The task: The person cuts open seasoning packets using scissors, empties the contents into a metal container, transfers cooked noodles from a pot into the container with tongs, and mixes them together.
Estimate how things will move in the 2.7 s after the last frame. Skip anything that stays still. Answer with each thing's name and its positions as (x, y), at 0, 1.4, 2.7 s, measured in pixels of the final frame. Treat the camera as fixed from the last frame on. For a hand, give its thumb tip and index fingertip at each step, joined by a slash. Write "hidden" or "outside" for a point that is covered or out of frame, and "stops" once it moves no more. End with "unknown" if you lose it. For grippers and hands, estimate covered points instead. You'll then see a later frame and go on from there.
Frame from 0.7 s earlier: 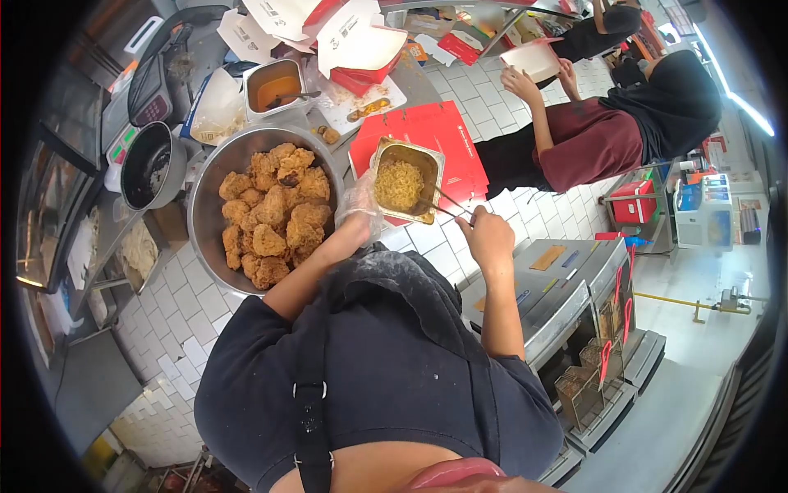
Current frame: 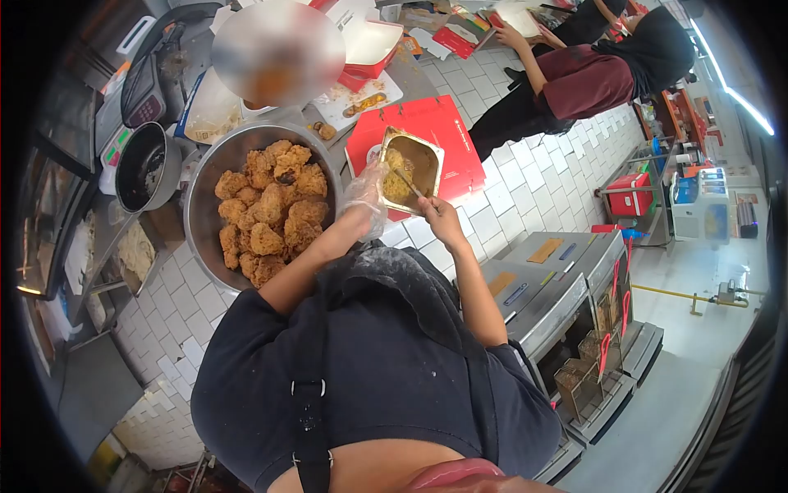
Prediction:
left hand: (381, 167)/(385, 163) (351, 190)/(359, 179) (287, 175)/(267, 143)
right hand: (420, 200)/(422, 212) (423, 206)/(437, 204) (426, 218)/(436, 214)

